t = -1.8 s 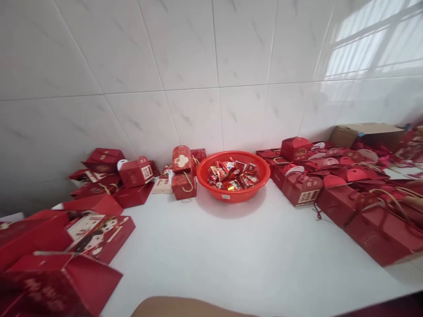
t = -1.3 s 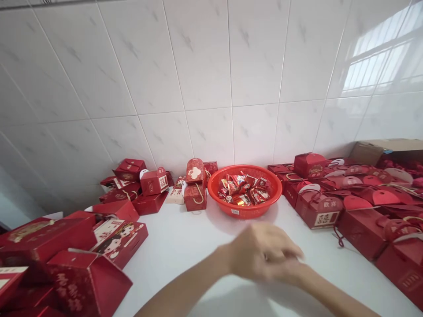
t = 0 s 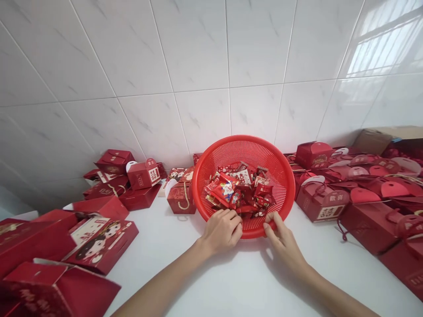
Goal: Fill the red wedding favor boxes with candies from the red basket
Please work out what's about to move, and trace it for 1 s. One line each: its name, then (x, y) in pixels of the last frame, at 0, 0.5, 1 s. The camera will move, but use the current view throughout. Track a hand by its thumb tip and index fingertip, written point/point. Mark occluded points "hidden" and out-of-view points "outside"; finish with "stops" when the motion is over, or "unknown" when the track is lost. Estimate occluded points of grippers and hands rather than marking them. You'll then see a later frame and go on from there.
left hand: (239, 223)/(240, 226) (240, 223)/(244, 221) (243, 219)/(251, 219)
right hand: (264, 222)/(266, 228) (263, 223)/(263, 227) (260, 218)/(258, 219)

